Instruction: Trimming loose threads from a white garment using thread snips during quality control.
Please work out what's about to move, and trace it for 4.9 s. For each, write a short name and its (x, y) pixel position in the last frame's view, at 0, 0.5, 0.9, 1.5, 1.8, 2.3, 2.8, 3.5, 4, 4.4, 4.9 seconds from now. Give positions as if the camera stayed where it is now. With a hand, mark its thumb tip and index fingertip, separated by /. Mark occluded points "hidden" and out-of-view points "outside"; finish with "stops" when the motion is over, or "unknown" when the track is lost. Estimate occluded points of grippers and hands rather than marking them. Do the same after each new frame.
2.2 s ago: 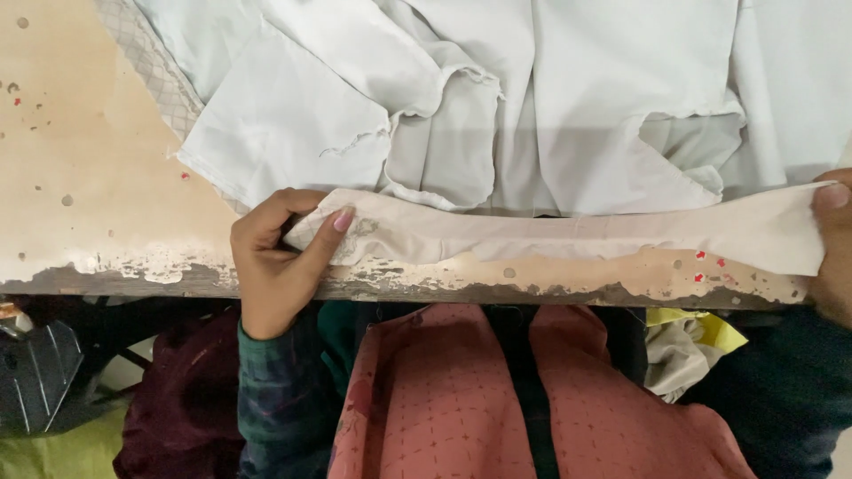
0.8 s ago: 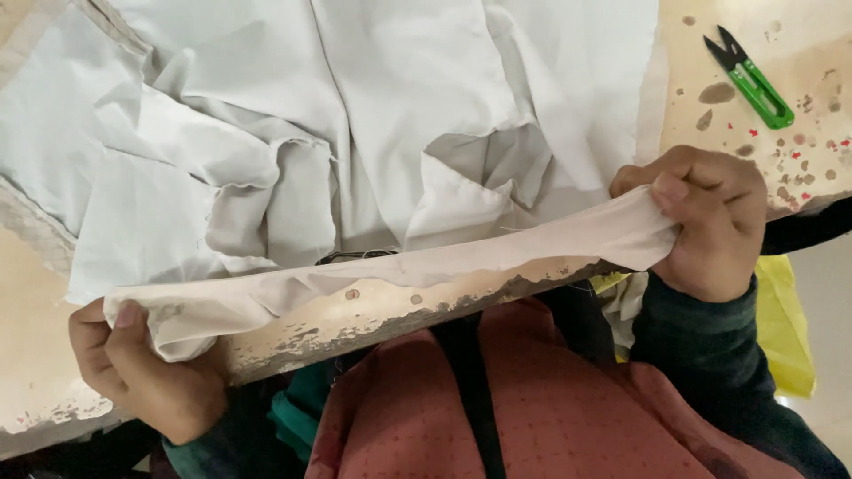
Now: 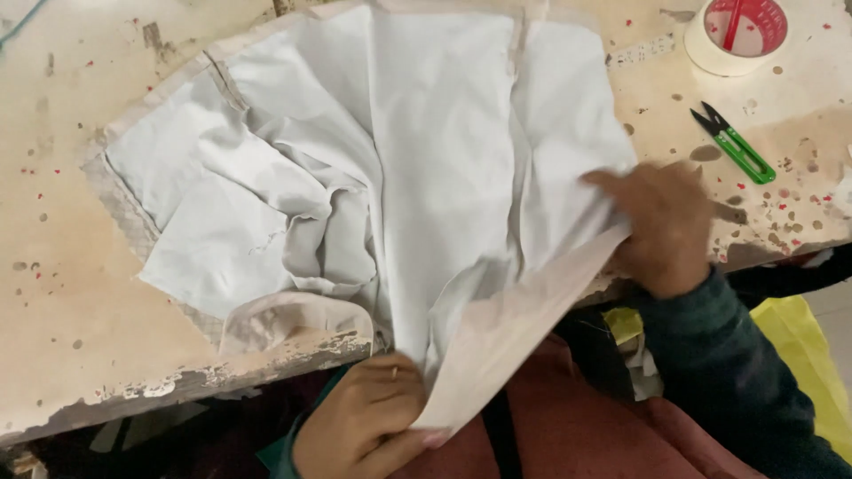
white embroidered shirt: (399, 186) (370, 207) (341, 215) (388, 213) (409, 212) (446, 211) (451, 189) (462, 214) (433, 200) (469, 208) (480, 232)
left hand: (438, 428)/(407, 427) (44, 267)/(42, 274) (215, 280)/(227, 339) unknown
right hand: (613, 195)/(588, 187) (692, 20)/outside (554, 218)/(540, 195) unknown

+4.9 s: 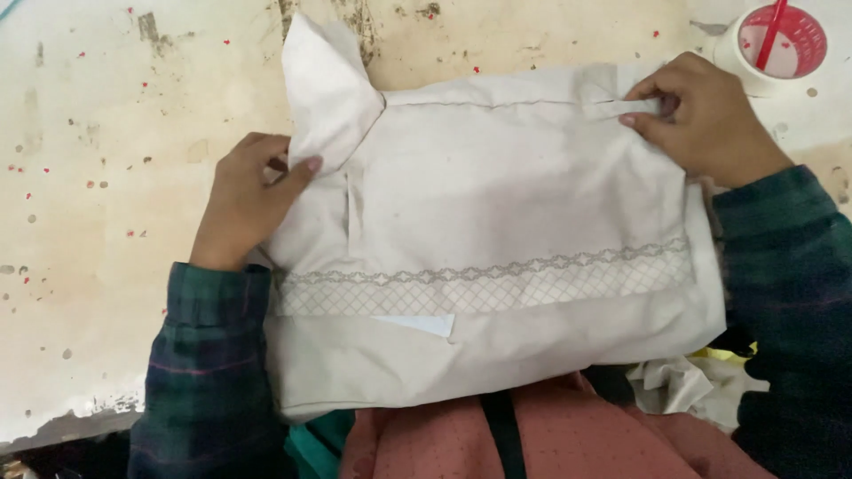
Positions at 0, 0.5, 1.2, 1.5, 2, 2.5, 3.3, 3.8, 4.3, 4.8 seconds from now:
white embroidered shirt: (486, 239) (457, 216) (451, 197) (437, 199) (441, 211) (459, 218) (495, 192) (495, 192) (495, 192) (492, 206)
bundle of white garments: hidden hidden hidden hidden (86, 325) (86, 325) (20, 164) outside outside (383, 1)
left hand: (315, 161)/(300, 153) (257, 60)/(157, 15) (281, 267)/(253, 259) (235, 257)/(255, 276) (269, 252)/(251, 281) (271, 249)/(252, 277) (256, 66)/(227, 20) outside outside (388, 278)/(362, 211)
right hand: (626, 121)/(631, 102) (587, 113)/(594, 47) (339, 248)/(306, 246) (324, 256)/(278, 255) (591, 200)/(550, 188) (681, 212)/(655, 194) (653, 206)/(643, 179) (649, 204)/(639, 175) (665, 204)/(647, 174) (693, 195)/(697, 195)

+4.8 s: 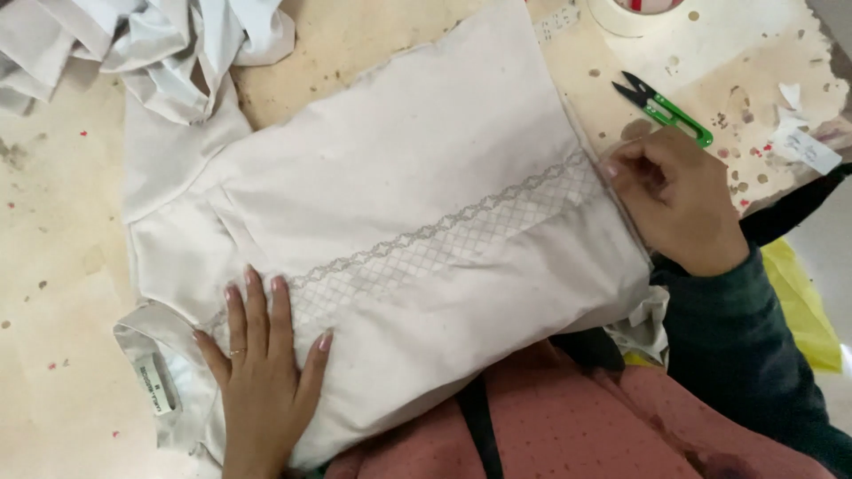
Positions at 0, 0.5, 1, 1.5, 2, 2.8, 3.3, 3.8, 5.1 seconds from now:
white embroidered shirt: (406, 239) (388, 264) (397, 249) (415, 250) (434, 231) (436, 233) (431, 235) (432, 233) (420, 242)
left hand: (327, 338)/(277, 280) (154, 389)/(170, 379) (222, 336)/(196, 351) (297, 344)/(242, 305) (297, 340)/(244, 299) (299, 339)/(245, 300) (299, 339)/(246, 299) (299, 339)/(238, 305) (295, 343)/(237, 306)
right hand: (608, 165)/(614, 163) (595, 175)/(620, 168) (597, 165)/(618, 167) (651, 205)/(626, 182) (661, 241)/(644, 219) (642, 218)/(659, 208) (634, 216)/(634, 213) (630, 205)/(613, 180) (633, 197)/(607, 171)

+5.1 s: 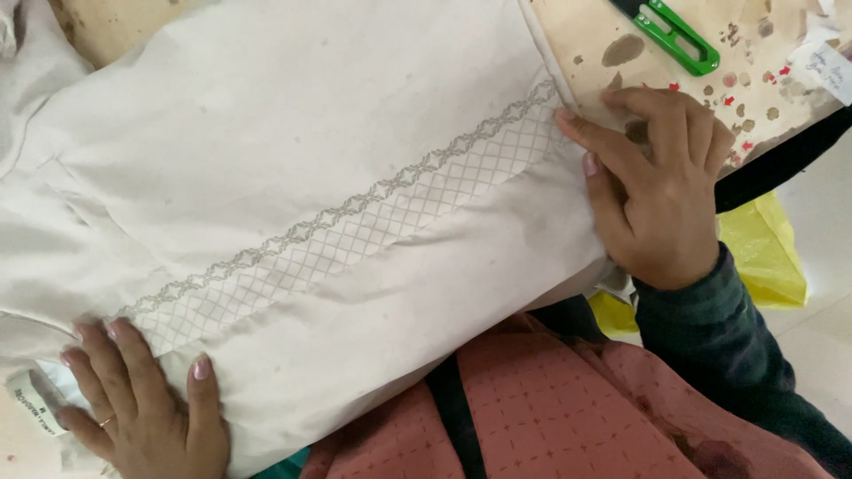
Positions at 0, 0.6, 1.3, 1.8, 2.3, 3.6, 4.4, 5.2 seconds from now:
white embroidered shirt: (333, 226) (338, 220) (333, 222) (268, 225) (206, 279) (153, 215) (122, 296) (170, 314)
left hand: (197, 359)/(112, 322) (196, 359)/(112, 321) (195, 360)/(113, 322) (117, 266)/outside outside/(102, 425) (65, 451)/(105, 458) outside (158, 463)/(191, 447)
right hand: (598, 149)/(567, 114) (615, 146)/(603, 97) (562, 196)/(555, 116) unknown

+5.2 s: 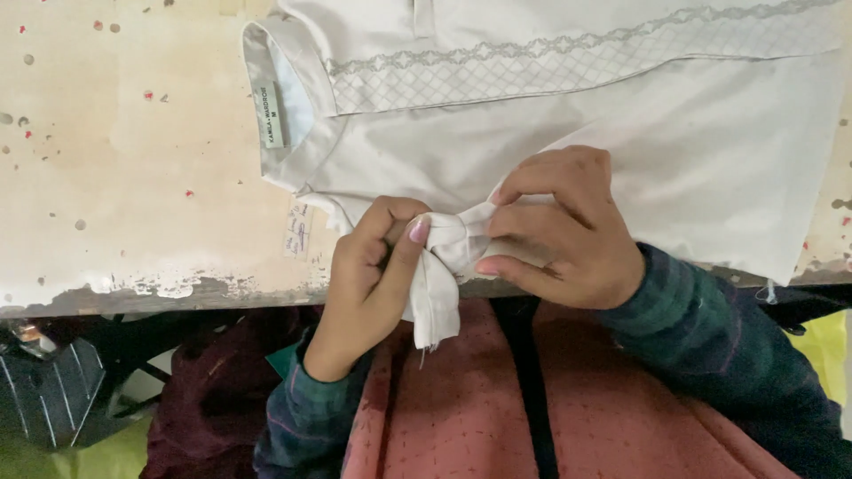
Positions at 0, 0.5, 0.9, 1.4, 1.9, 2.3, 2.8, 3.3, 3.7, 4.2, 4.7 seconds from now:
white embroidered shirt: (546, 106) (545, 106) (541, 107) (538, 108) (539, 106) (542, 106) (546, 106) (554, 108) (551, 110) (579, 108) (571, 108)
left hand: (424, 226)/(436, 235) (456, 249)/(448, 222) (453, 251)/(442, 242) (468, 252)/(455, 226) (468, 251)/(455, 226) (473, 252)/(467, 235) (475, 252)/(462, 233) (477, 258)/(470, 237) (474, 258)/(466, 236) (474, 259)/(473, 239) (477, 255)/(475, 228)
right hand: (481, 249)/(489, 228) (497, 224)/(496, 228) (506, 223)/(499, 223) (484, 238)/(495, 240) (514, 238)/(518, 234) (509, 241)/(506, 233) (497, 246)/(505, 240) (530, 230)/(529, 228) (490, 261)/(504, 246) (773, 161)/(782, 134) unknown

